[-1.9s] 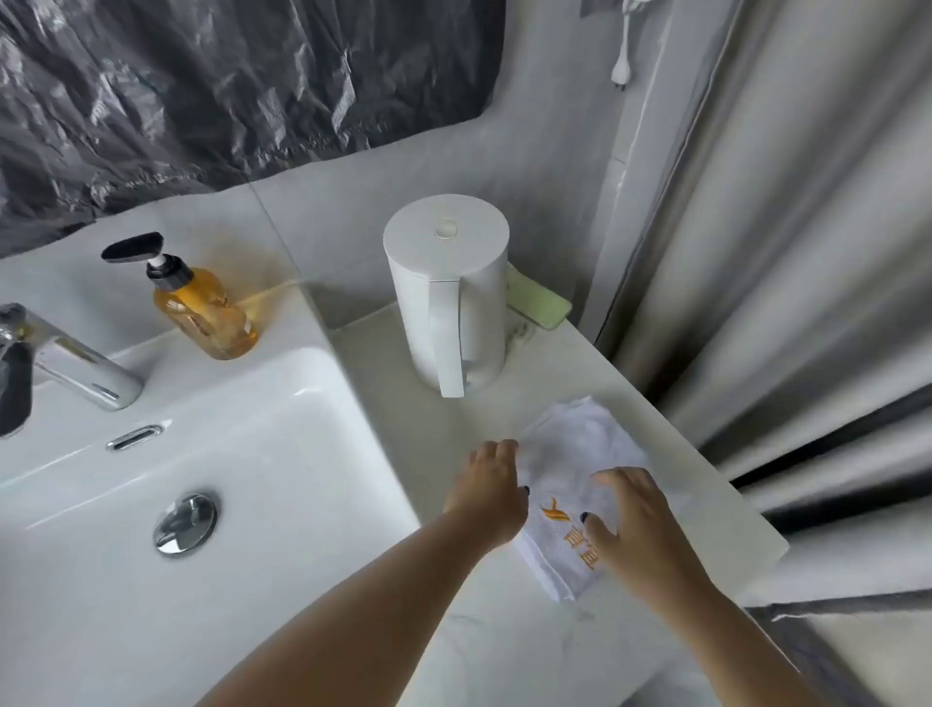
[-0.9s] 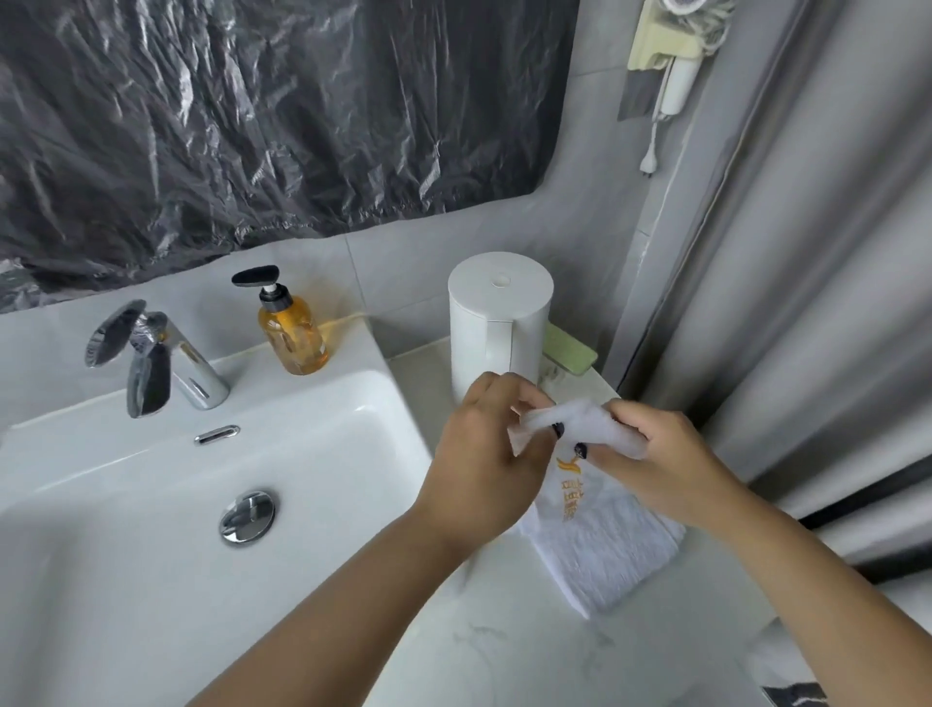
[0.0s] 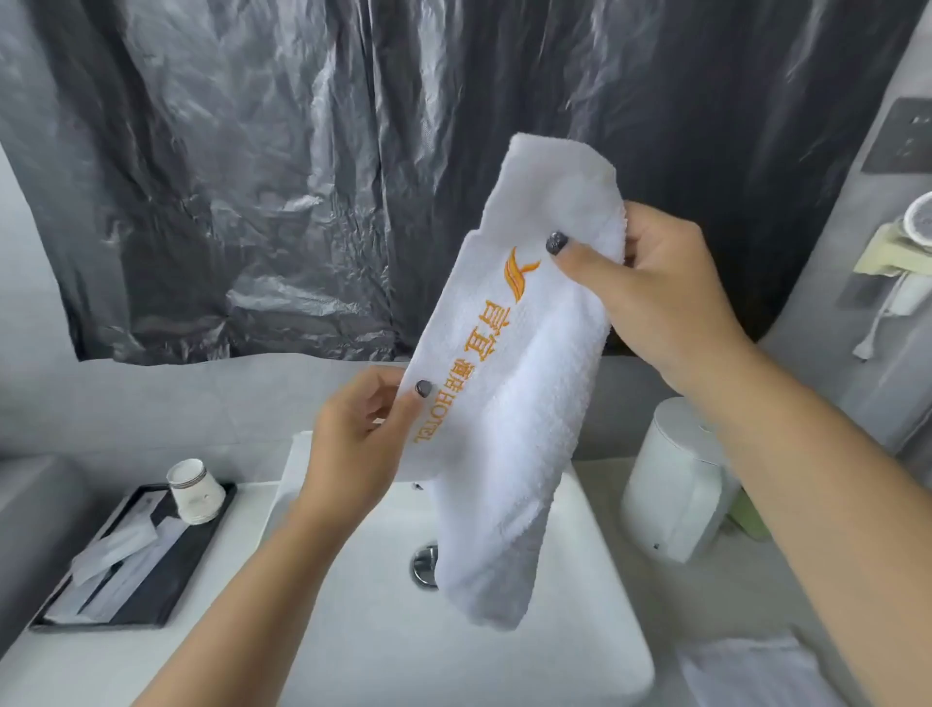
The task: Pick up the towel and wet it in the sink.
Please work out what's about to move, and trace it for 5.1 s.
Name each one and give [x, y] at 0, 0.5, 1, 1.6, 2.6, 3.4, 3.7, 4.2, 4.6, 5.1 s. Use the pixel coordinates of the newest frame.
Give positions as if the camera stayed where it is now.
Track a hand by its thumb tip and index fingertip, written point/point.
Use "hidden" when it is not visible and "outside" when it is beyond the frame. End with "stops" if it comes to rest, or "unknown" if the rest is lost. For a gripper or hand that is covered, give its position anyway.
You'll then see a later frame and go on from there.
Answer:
white towel with orange logo: [513, 386] [456, 562] [446, 634] [431, 649] [458, 646] [412, 649] [437, 653] [474, 615] [479, 577] [467, 577]
left hand: [423, 387]/[428, 392] [384, 565]/[391, 566] [393, 621]/[394, 636] [379, 607]/[373, 609] [438, 677]/[392, 672] [393, 623]/[389, 618] [430, 679]/[416, 646] [459, 567]/[459, 544] [465, 528]/[475, 515] [462, 535]/[459, 525]
right hand: [555, 241]/[558, 246] [503, 509]/[514, 523] [472, 612]/[467, 605] [483, 615]/[485, 612] [507, 588]/[511, 606] [460, 629]/[472, 582] [483, 614]/[478, 608] [531, 522]/[538, 556] [503, 492]/[514, 503] [471, 538]/[480, 513]

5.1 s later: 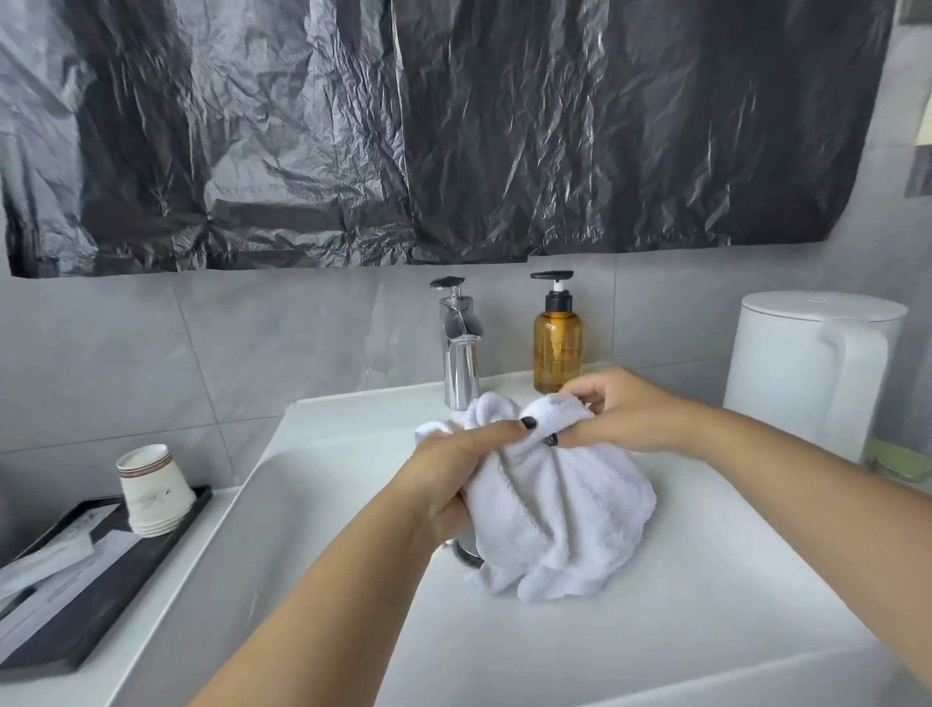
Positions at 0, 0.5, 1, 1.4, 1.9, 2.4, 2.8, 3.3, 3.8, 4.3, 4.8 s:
white towel with orange logo: [550, 499] [584, 469] [572, 430] [573, 416] [570, 416] [575, 427] [543, 423] [501, 482] [527, 483] [533, 545] [529, 556]
left hand: [533, 435]/[524, 437] [551, 338]/[545, 344] [524, 308]/[516, 316] [540, 301]/[527, 305] [543, 308]/[527, 308] [571, 348]/[552, 343] [535, 254]/[565, 246] [433, 378]/[436, 367] [476, 402]/[484, 398] [462, 367]/[503, 392] [462, 364]/[506, 402]
right hand: [546, 447]/[550, 427] [588, 264]/[574, 261] [568, 278]/[539, 268] [577, 289]/[539, 265] [585, 298]/[538, 269] [594, 253]/[566, 231] [503, 271]/[492, 309] [506, 325]/[500, 340] [545, 327]/[570, 352] [466, 374]/[502, 391] [483, 393]/[522, 437]

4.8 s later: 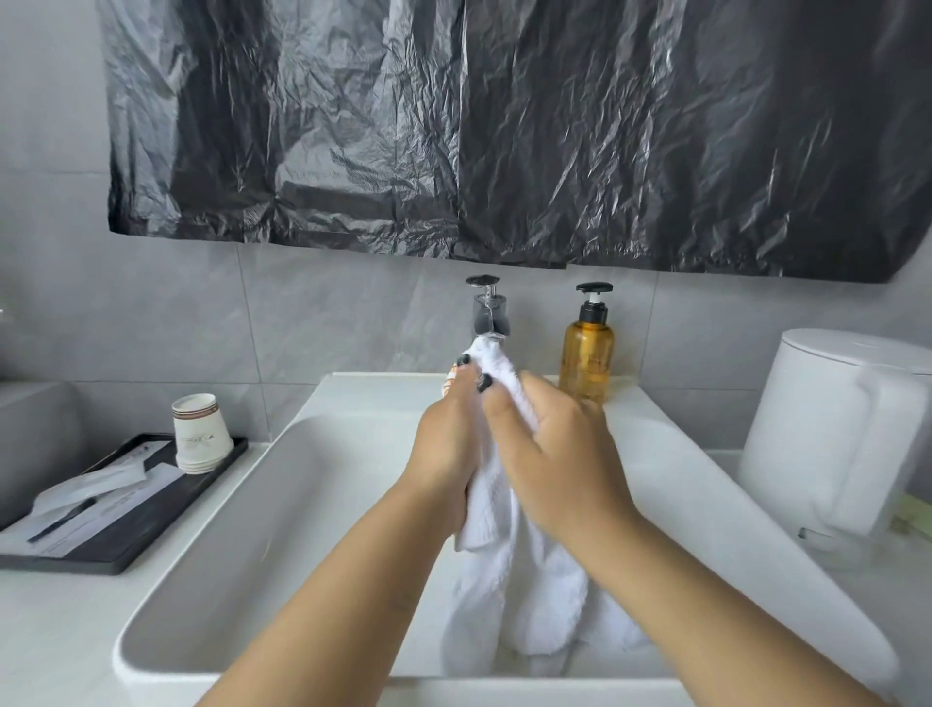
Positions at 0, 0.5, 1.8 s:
white towel with orange logo: [517, 547] [498, 589] [549, 566]
left hand: [483, 360]/[520, 402] [486, 408]/[536, 494] [561, 426]/[587, 438]
right hand: [494, 389]/[526, 436] [496, 465]/[529, 518] [584, 393]/[619, 472]

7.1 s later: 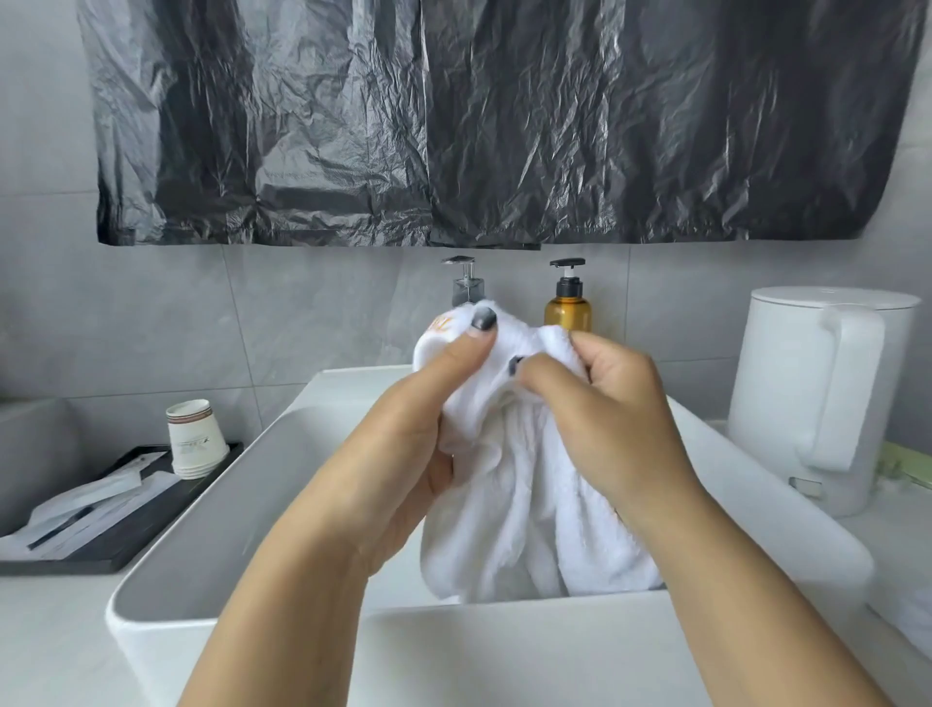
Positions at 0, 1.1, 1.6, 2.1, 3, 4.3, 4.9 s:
white towel with orange logo: [517, 466] [570, 470] [532, 494] [533, 492] [496, 537] [498, 506] [507, 498]
left hand: [484, 351]/[499, 358] [459, 379]/[486, 413] [503, 366]/[549, 381] [505, 351]/[545, 367] [481, 369]/[512, 411] [508, 356]/[550, 392] [502, 355]/[562, 395]
right hand: [521, 361]/[565, 395] [631, 296]/[687, 355] [540, 334]/[580, 389] [524, 322]/[579, 389] [479, 359]/[528, 416] [501, 330]/[553, 397] [509, 322]/[570, 397]

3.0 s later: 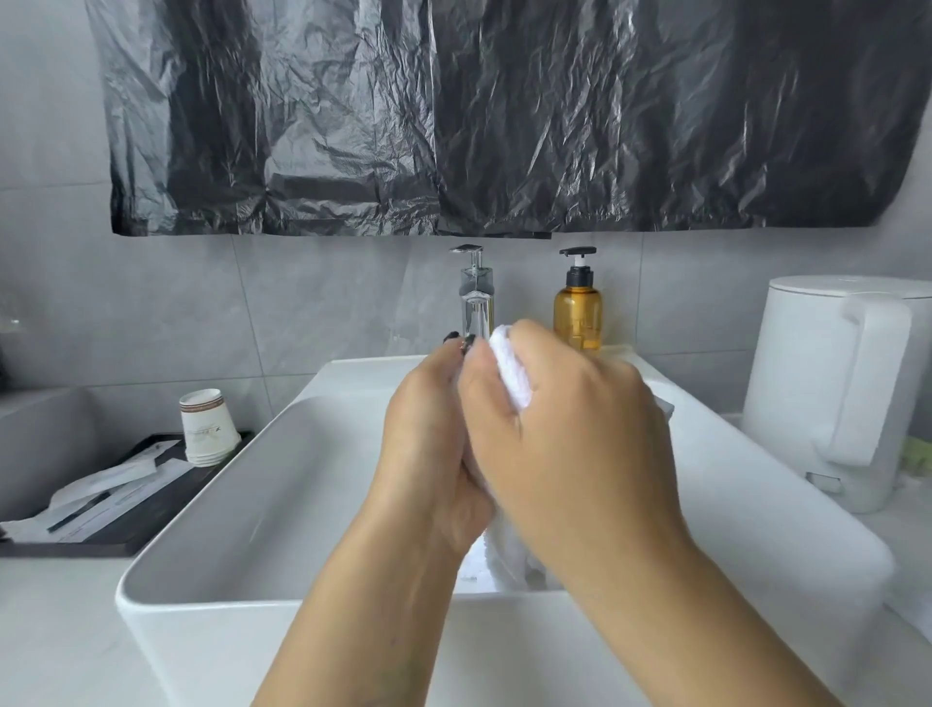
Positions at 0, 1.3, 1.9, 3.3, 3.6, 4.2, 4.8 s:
white towel with orange logo: [498, 525] [500, 494] [509, 486] [549, 472] [606, 430] [550, 482] [551, 490]
left hand: [486, 357]/[515, 398] [512, 342]/[555, 379] [506, 341]/[568, 382] [462, 280]/[509, 356] [611, 437]/[565, 400] [453, 332]/[485, 369] [540, 356]/[577, 389]
right hand: [482, 345]/[531, 402] [504, 314]/[557, 383] [512, 306]/[574, 383] [504, 343]/[526, 371] [617, 257]/[614, 318] [672, 304]/[720, 362] [567, 306]/[598, 382]

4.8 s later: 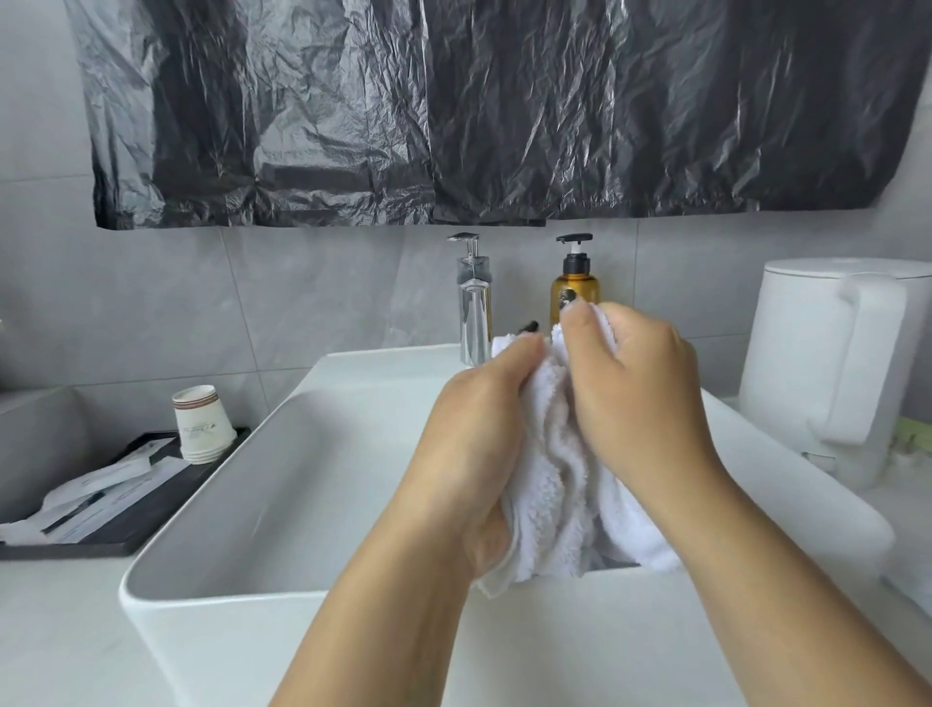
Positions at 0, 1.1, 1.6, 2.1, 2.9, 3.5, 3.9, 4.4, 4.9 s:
white towel with orange logo: [561, 474] [561, 488] [613, 441] [574, 451] [423, 437] [339, 381] [404, 434] [384, 431] [374, 421]
chrome pop-up drain stopper: hidden hidden hidden hidden hidden [489, 471] [486, 478] [463, 482] [480, 469]
left hand: [546, 341]/[583, 373] [536, 389]/[604, 438] [571, 322]/[630, 347] [522, 327]/[568, 345] [470, 327]/[425, 336] [358, 301]/[316, 303] [434, 404]/[410, 383] [417, 380]/[381, 373] [413, 350]/[368, 353]
right hand: [573, 290]/[606, 365] [557, 335]/[596, 384] [587, 261]/[627, 316] [531, 259]/[575, 307] [430, 222]/[463, 238] [521, 482]/[518, 492] [522, 469]/[488, 492] [486, 483]/[497, 491] [455, 273]/[453, 277]

